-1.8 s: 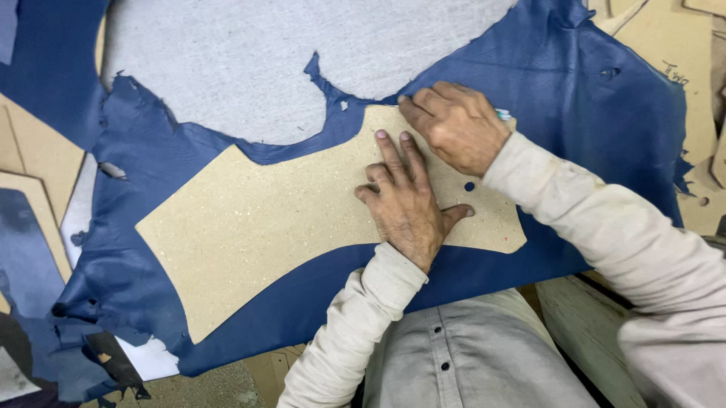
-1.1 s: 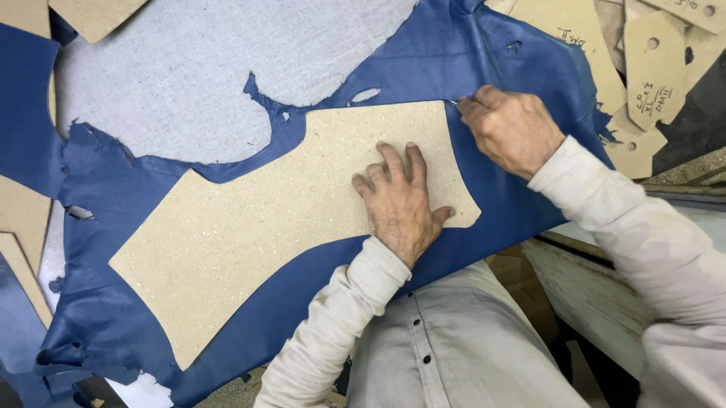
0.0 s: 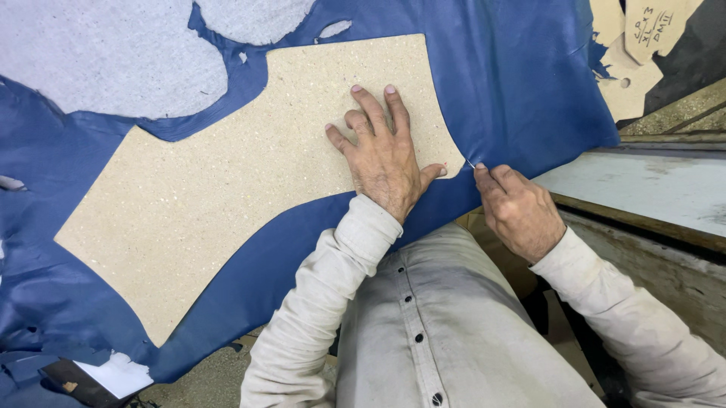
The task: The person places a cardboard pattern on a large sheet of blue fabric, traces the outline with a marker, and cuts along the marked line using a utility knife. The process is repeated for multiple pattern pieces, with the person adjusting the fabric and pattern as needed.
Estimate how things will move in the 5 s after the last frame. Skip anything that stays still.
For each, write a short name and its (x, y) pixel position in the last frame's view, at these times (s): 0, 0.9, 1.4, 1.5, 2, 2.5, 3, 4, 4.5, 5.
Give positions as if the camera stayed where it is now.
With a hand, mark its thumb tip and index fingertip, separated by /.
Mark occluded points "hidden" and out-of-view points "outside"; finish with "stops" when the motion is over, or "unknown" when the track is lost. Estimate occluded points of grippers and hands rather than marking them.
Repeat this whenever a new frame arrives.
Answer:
teal utility knife: (497, 187) (164, 158) (64, 263) (68, 271) (83, 255) (16, 147) (54, 129) (151, 110) (152, 121) (256, 67)
left hand: (442, 170)/(388, 87) (214, 202)/(117, 205) (212, 239)/(146, 242) (214, 237)/(150, 236) (216, 233)/(163, 229) (210, 235)/(141, 231) (200, 202)/(114, 192) (238, 173)/(142, 131) (234, 172)/(129, 129) (246, 184)/(143, 136)
right hand: (486, 191)/(479, 170) (176, 162)/(148, 160) (110, 292)/(95, 306) (114, 297)/(101, 312) (123, 283)/(106, 298) (70, 179)/(62, 208) (58, 168)/(40, 171) (139, 113)/(127, 94) (142, 123)/(129, 109) (260, 87)/(221, 85)

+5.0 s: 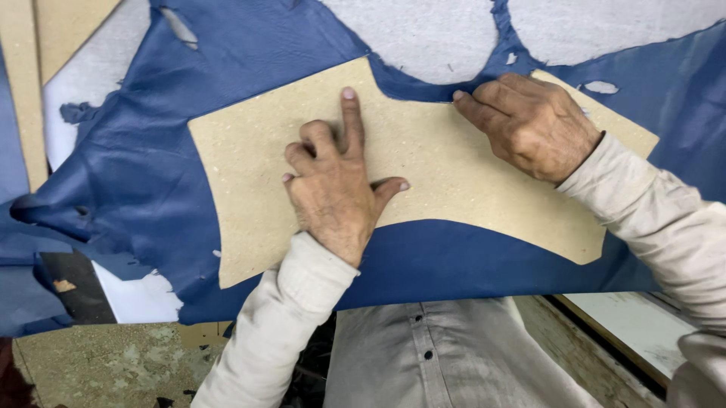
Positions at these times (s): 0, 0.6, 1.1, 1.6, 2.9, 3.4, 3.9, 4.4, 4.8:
teal utility knife: (516, 102) (613, 73) (643, 26) (597, 213) (461, 214) (486, 241) (579, 286) (584, 299) (573, 298)
left hand: (405, 190)/(346, 94) (393, 215)/(347, 116) (388, 212)/(341, 118) (303, 203)/(314, 126) (286, 190)/(309, 145) (412, 166)/(480, 177) (373, 199)/(454, 183) (366, 198)/(445, 178) (381, 174)/(442, 174)
right hand: (496, 117)/(462, 94) (566, 105)/(526, 110) (624, 46)/(594, 34) (581, 216)/(585, 211) (419, 221)/(405, 209) (441, 246)/(442, 230) (542, 270)/(546, 256) (550, 284)/(556, 270) (547, 288)/(548, 268)

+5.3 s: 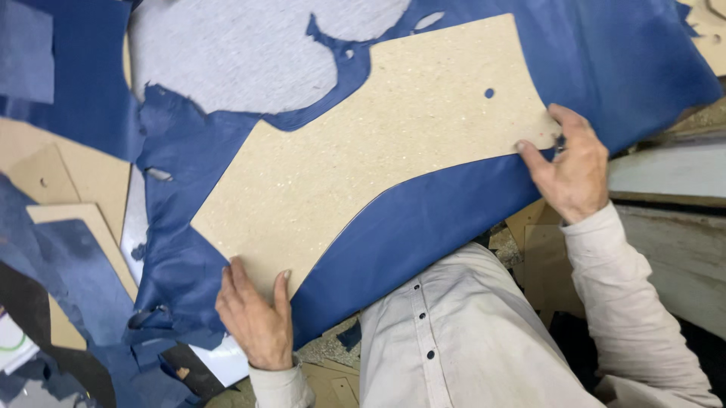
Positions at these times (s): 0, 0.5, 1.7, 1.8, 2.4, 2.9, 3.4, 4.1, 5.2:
tan cardboard pattern: (365, 142) (384, 19) hidden hidden hidden hidden hidden hidden outside
teal utility knife: (564, 145) hidden outside outside (328, 124) (351, 222) (349, 255) (341, 264) (555, 162)
large blue fabric sheet: (442, 210) (442, 210) (367, 233) (546, 98) stops
blue fabric panel: hidden (385, 142) (385, 142) (385, 142) (385, 142) (385, 142) (361, 108) (360, 110) (420, 71)
narrow blue fabric strip: hidden hidden (313, 42) (312, 42) hidden hidden hidden hidden outside
left hand: (284, 274)/(230, 259) (207, 225)/(180, 209) (116, 172)/(88, 167) (123, 168)/(83, 157) (317, 184)/(264, 148) (207, 197)/(155, 179) (163, 194)/(157, 192) (200, 192)/(167, 177) unknown
right hand: (522, 142)/(557, 107) (535, 68)/(550, 57) (293, 14)/(300, 6) (293, 14)/(301, 6) (307, 18)/(303, 3) (318, 241)/(300, 224) (314, 268)/(290, 253) (317, 271)/(281, 256) (487, 160)/(492, 122)

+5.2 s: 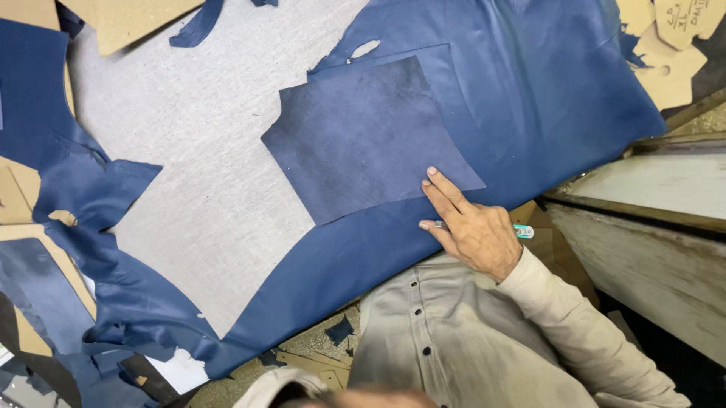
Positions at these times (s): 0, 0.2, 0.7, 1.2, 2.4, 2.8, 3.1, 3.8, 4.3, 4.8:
teal utility knife: (488, 228) (486, 228) (474, 234) (508, 250) (544, 233) (541, 236) (553, 237) (549, 234) (517, 238) (504, 229)
right hand: (424, 225)/(427, 188) (420, 226)/(431, 182) (412, 218)/(435, 175) (471, 234)/(489, 203) (475, 218)/(501, 168) (477, 219)/(505, 170) (484, 219)/(515, 170) (477, 217)/(505, 165) (479, 219)/(500, 184) (450, 205)/(465, 176)

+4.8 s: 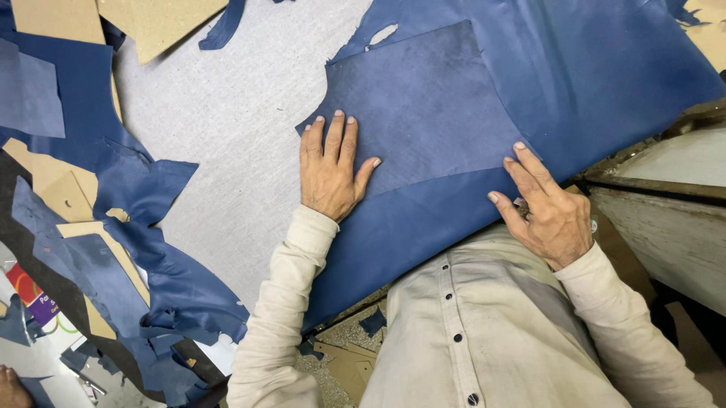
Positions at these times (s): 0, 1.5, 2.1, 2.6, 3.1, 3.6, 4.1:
teal utility knife: (554, 218) (403, 233) (425, 248) (479, 199) (424, 187) (428, 187) (467, 180)
large blue fabric sheet: (550, 113) (469, 205) (467, 197) (444, 215) stops
left hand: (379, 159)/(352, 121) (380, 167)/(357, 130) (382, 166)/(364, 125) (389, 182)/(366, 125) stops
right hand: (494, 195)/(509, 165) (353, 240)/(353, 225) (380, 256)/(374, 233) (461, 204)/(450, 184) (402, 203)/(383, 195) (394, 203)/(383, 191) (428, 194)/(417, 181)

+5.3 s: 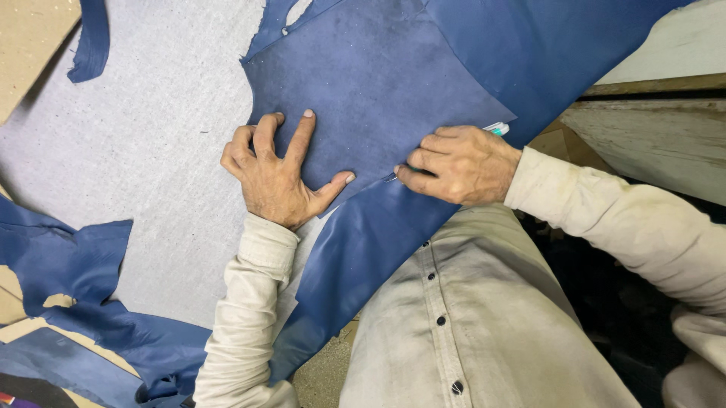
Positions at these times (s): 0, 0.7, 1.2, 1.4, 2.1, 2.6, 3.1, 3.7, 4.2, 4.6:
teal utility knife: (456, 150) (464, 144) (493, 128) (504, 128) (537, 154) (577, 118) (572, 103) (563, 100) (563, 99) (560, 94)
left hand: (357, 175)/(310, 121) (354, 172)/(307, 119) (352, 173)/(305, 120) (353, 172)/(306, 120) (439, 100)/(402, 47) (435, 102)/(398, 47) (437, 110)/(396, 49) (434, 111)/(393, 51) stops
right hand: (419, 179)/(403, 171) (417, 171)/(407, 160) (442, 151)/(435, 142) (454, 149)/(450, 140) (487, 160)/(488, 143) (515, 129)/(517, 115) (513, 124)/(509, 110) (512, 121)/(500, 109) (517, 118)/(499, 108) (507, 115)/(497, 107)

